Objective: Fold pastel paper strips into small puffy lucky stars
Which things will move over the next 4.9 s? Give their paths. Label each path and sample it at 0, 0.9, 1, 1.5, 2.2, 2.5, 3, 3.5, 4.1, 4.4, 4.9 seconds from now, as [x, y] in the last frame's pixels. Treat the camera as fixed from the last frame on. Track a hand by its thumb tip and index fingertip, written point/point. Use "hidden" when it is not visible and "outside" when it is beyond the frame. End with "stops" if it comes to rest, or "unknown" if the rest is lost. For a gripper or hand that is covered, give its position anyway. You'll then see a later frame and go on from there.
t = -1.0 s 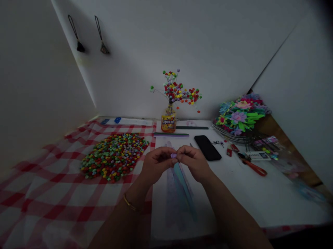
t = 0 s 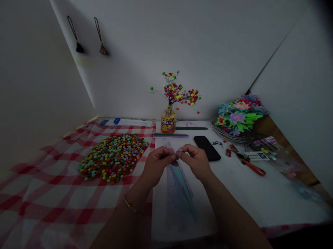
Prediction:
left hand: [177, 156]/[174, 156] [173, 153]/[172, 155] [173, 153]/[172, 153] [172, 151]/[171, 155] [172, 153]/[173, 149] [173, 155]/[174, 149] [174, 157]/[174, 150] [176, 159]/[176, 153] [174, 156]/[174, 150] [173, 155]/[174, 148] [173, 152]/[174, 148]
right hand: [178, 153]/[178, 155] [176, 153]/[178, 159] [177, 153]/[178, 158] [176, 151]/[176, 154] [177, 153]/[176, 156] [178, 150]/[179, 155] [178, 154]/[182, 156] [177, 156]/[181, 158] [178, 154]/[174, 152] [177, 154]/[172, 151] [177, 153]/[171, 154]

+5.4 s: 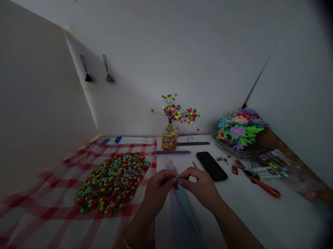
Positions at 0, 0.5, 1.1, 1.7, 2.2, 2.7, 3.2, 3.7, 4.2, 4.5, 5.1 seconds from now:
small lavender paper star: [177, 178] [179, 180] [179, 178] [179, 184] [178, 185] [177, 182] [177, 183] [178, 184] [180, 186] [182, 186] [183, 189]
left hand: [176, 179]/[177, 176] [180, 185]/[180, 180] [178, 181]/[178, 175] [182, 190]/[181, 182] [180, 192]/[180, 182] [178, 189]/[174, 179] [179, 189]/[177, 179] [180, 191]/[178, 181] [181, 195]/[182, 183] [183, 193]/[182, 182] [179, 190]/[184, 192]
right hand: [180, 180]/[180, 181] [181, 182]/[183, 183] [182, 180]/[183, 181] [182, 184]/[183, 185] [181, 186]/[182, 189] [184, 186]/[181, 182] [184, 187]/[180, 184] [185, 191]/[179, 186] [183, 189]/[184, 186] [183, 187]/[186, 189] [186, 190]/[186, 190]

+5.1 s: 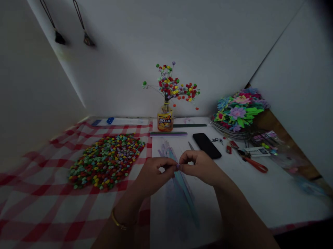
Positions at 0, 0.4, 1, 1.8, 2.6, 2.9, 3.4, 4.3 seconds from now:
small lavender paper star: [178, 167] [177, 166] [173, 162] [175, 162] [172, 159] stops
left hand: [174, 168]/[179, 169] [173, 168]/[176, 170] [171, 163]/[171, 166] [172, 160]/[171, 165] [171, 159]/[171, 164] [175, 163]/[173, 158] [173, 161]/[171, 163] [174, 163]/[171, 161]
right hand: [181, 167]/[181, 167] [181, 167]/[180, 166] [175, 164]/[172, 159] [178, 165]/[176, 161] [173, 164]/[173, 159] [178, 158]/[178, 159] stops

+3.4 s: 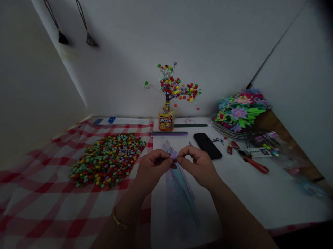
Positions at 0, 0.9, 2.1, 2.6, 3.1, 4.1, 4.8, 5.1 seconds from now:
left hand: [173, 160]/[172, 162] [175, 162]/[172, 160] [174, 159]/[172, 159] [173, 159]/[171, 159] [171, 160]/[171, 161] [171, 159]/[170, 153] [177, 165]/[176, 158] [175, 165]/[174, 157]

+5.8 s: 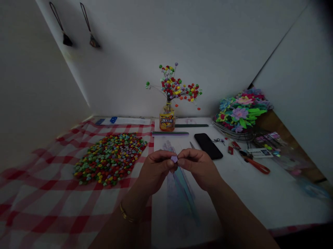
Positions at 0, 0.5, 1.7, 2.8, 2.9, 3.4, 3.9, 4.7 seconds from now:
left hand: [173, 162]/[173, 156] [178, 166]/[177, 159] [174, 155]/[174, 156] [174, 158]/[173, 160] stops

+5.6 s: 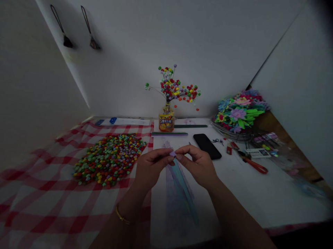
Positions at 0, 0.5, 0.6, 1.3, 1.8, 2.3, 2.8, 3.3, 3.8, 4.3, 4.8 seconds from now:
right hand: [178, 156]/[176, 154] [178, 156]/[175, 157] [178, 156]/[175, 157] [178, 157]/[174, 157] [177, 158]/[175, 161] [176, 157]/[174, 159] [178, 157]/[176, 156] [177, 158]/[176, 161] [177, 159]/[176, 161] [177, 157]/[175, 158] [179, 155]/[177, 155]

